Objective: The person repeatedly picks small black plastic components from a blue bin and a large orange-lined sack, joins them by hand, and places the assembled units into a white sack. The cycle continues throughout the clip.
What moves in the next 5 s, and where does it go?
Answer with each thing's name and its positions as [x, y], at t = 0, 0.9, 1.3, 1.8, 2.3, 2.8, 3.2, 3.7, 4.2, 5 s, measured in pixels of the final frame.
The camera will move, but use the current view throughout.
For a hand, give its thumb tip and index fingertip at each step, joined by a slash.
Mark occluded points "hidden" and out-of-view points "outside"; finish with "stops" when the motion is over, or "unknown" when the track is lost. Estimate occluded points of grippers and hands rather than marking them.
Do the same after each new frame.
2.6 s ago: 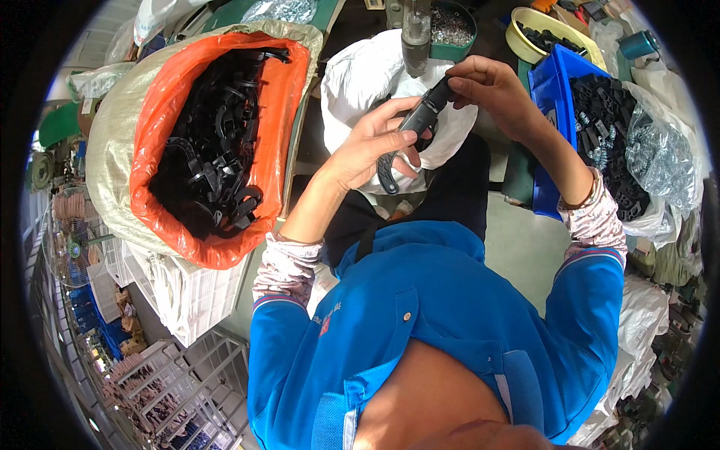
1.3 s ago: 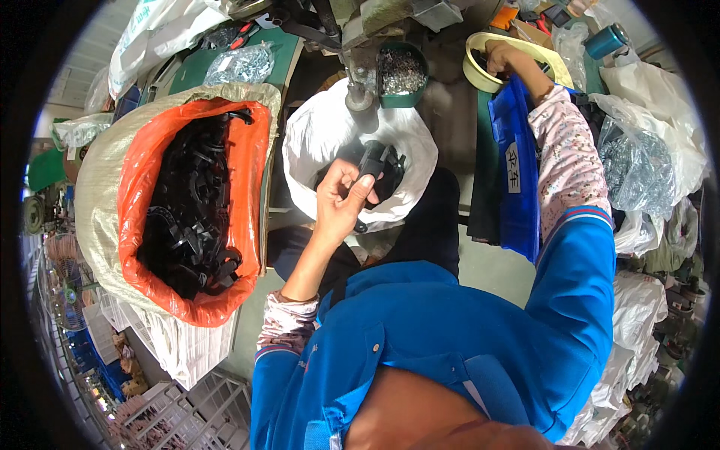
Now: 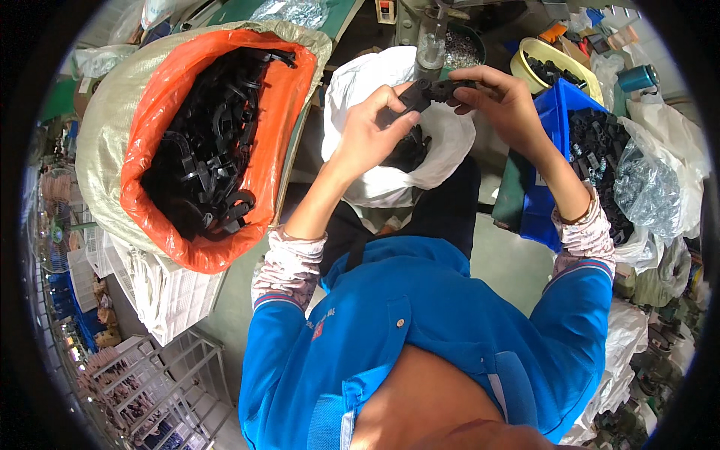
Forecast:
black plastic hooked handle: [399, 107] [415, 42] [406, 34] [405, 39] [405, 41] [395, 118] hidden hidden hidden hidden
black plastic hinge piece: [452, 90] [460, 37] [453, 32] [448, 38] [452, 41] [415, 122] hidden hidden hidden hidden
black plastic hooked handle: hidden hidden hidden hidden hidden hidden hidden [205, 156] [404, 118] [479, 173]
left hand: [416, 118]/[399, 117] [412, 55]/[391, 51] [417, 51]/[391, 37] [407, 53]/[390, 40] [403, 54]/[391, 41] [401, 129]/[408, 101] [221, 184]/[209, 173] [190, 173]/[189, 164] [378, 139]/[381, 121] [495, 199]/[492, 182]
right hand: [460, 91]/[450, 78] [456, 46]/[454, 28] [452, 39]/[448, 29] [452, 40]/[445, 32] [451, 53]/[451, 38] [461, 40]/[463, 35] [468, 40]/[469, 30] [449, 29]/[446, 18] [452, 91]/[448, 82] [567, 189]/[564, 173]

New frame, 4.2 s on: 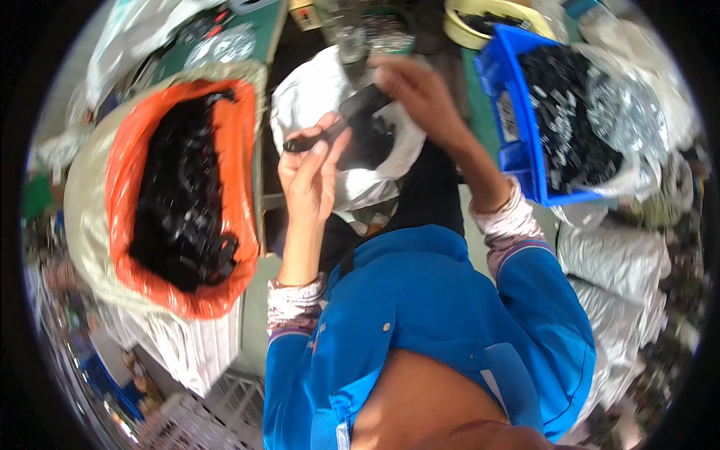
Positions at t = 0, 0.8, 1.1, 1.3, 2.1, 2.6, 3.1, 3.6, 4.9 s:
black plastic hooked handle: [341, 120] [438, 149] [494, 115] [547, 106] [509, 118] [377, 112] [310, 141] [295, 135] [342, 161]
small silver coil spring: hidden hidden [541, 125] [552, 130] [543, 143] [433, 130] [331, 133] [336, 125] hidden
small black plastic slider insert: hidden hidden hidden hidden [554, 151] [424, 121] [348, 133] [349, 121] [354, 113]
left hand: [322, 150]/[320, 132] [462, 170]/[456, 153] [511, 134]/[507, 116] [545, 127]/[545, 105] [536, 145]/[536, 133] [404, 124]/[404, 112] [333, 143]/[327, 134] [326, 138]/[319, 120] [341, 154]/[344, 124]
right hand: [381, 77]/[376, 68] [541, 134]/[533, 119] [546, 131]/[550, 125] [553, 136]/[556, 136] [567, 158]/[561, 143] [442, 127]/[432, 109] [363, 126]/[352, 123] [365, 113]/[354, 105] [361, 101]/[354, 97]

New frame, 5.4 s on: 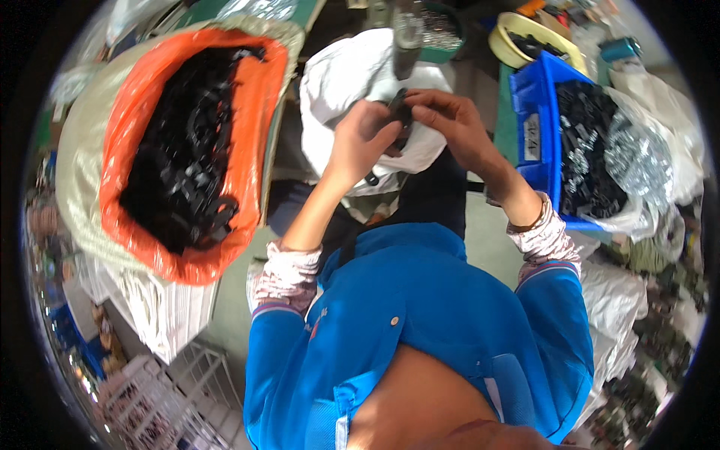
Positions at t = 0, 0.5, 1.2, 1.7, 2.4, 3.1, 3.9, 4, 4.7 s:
black plastic hooked handle: [393, 126] [294, 151] [386, 95] [379, 101] [383, 66] [392, 16] [383, 22] [382, 23] hidden
black plastic hinge piece: hidden hidden [460, 59] [433, 72] [428, 48] [441, 9] [432, 19] [432, 18] hidden
left hand: [396, 126]/[388, 115] [286, 129]/[286, 141] [397, 105]/[381, 102] [393, 114]/[375, 110] [387, 83]/[369, 80] [393, 28]/[370, 23] [380, 32]/[364, 30] [380, 33]/[364, 30] [336, 207]/[329, 195]
right hand: [419, 113]/[408, 106] [523, 40]/[521, 27] [477, 67]/[467, 50] [441, 83]/[435, 62] [433, 58]/[425, 40] [443, 18]/[437, 0] [424, 26]/[423, 16] [423, 27]/[422, 18] [429, 10]/[432, 3]

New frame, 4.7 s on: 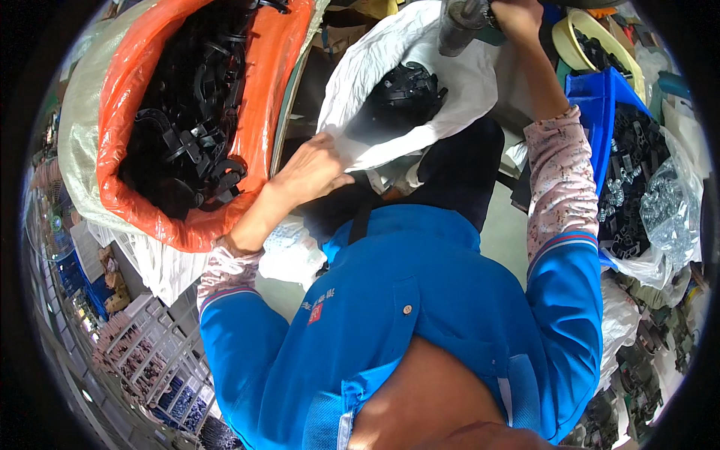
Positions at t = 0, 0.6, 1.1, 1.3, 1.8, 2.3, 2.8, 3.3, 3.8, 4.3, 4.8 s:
white woven sack: [407, 90] [409, 83] [409, 83] [410, 83] [375, 94] [388, 93] [387, 87] stops
black plastic hooked handle: hidden hidden hidden hidden hidden hidden hidden [167, 173] [491, 136] [504, 136] [546, 179]
left hand: [351, 179]/[345, 165] [345, 86]/[333, 58] [351, 62]/[347, 31] [357, 66]/[362, 53] [284, 61]/[287, 41] [234, 125]/[228, 107] [239, 183]/[236, 165] [136, 190]/[134, 182] [476, 117]/[500, 101] [531, 155]/[522, 144] [568, 204]/[568, 194]
right hand: outside outside outside [485, 7]/outside [454, 115]/[452, 112] [476, 115]/[471, 115] [501, 125]/[511, 118] [517, 133]/[521, 122] [486, 176]/[498, 157] [610, 180]/[612, 166] [571, 235]/[584, 223]

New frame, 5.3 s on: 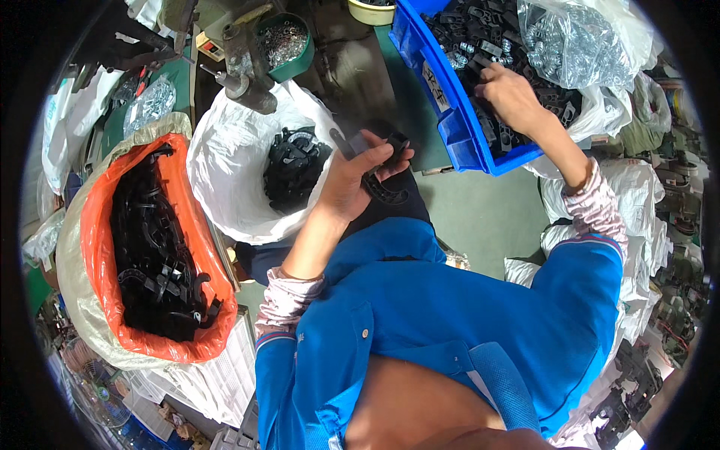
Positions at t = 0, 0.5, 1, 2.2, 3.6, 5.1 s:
black plastic hooked handle: [362, 161] [358, 147] [334, 140] [240, 178] [269, 200] [288, 175]
small black plastic slider insert: [395, 146] [393, 142] [373, 124] [271, 149] [268, 135] hidden
small silver coil spring: hidden [487, 88] [378, 118] hidden hidden hidden
left hand: [385, 148]/[379, 147] [385, 141]/[383, 136] [374, 140]/[366, 115] [255, 161]/[252, 163] [257, 185]/[270, 157] [283, 171]/[283, 181]
right hand: [493, 97]/[486, 93] [498, 89]/[492, 82] [391, 110]/[378, 105] [285, 146]/[275, 134] [271, 122]/[262, 119] outside

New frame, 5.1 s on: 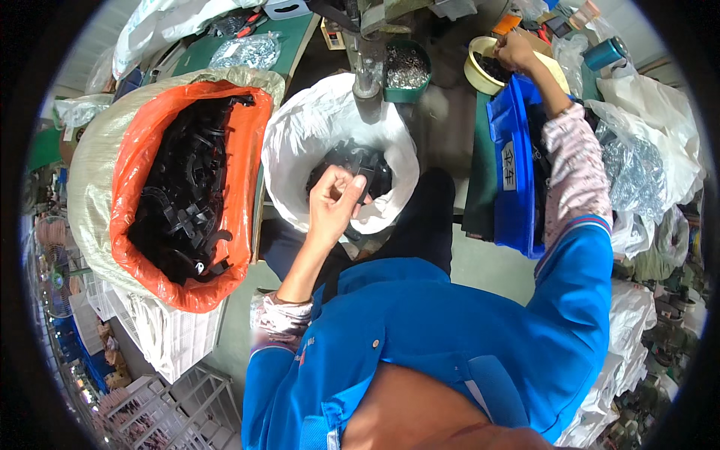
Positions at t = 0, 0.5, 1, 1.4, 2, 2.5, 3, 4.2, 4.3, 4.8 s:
black plastic hooked handle: [362, 184] [346, 172] [353, 145] [348, 148] [350, 117] [345, 68] [339, 75] [366, 67] [349, 112] hidden
black plastic hinge piece: hidden hidden [401, 113] [391, 120] [387, 102] [393, 53] [382, 60] [405, 49] [378, 101] hidden
left hand: [360, 179]/[355, 187] [342, 158]/[339, 163] [368, 153]/[351, 157] [364, 160]/[343, 162] [358, 128]/[345, 121] [359, 78]/[327, 76] [345, 89]/[323, 83] [370, 91]/[358, 74] [346, 129]/[339, 109] [177, 212]/[160, 209]
right hand: [495, 52]/[498, 52] [497, 37]/[504, 36] [407, 105]/[393, 97] [396, 131]/[383, 108] [386, 114]/[374, 92] [391, 65]/[386, 46] [386, 58]/[382, 52] [424, 57]/[427, 43] [413, 51]/[415, 43] [415, 45]/[418, 39]

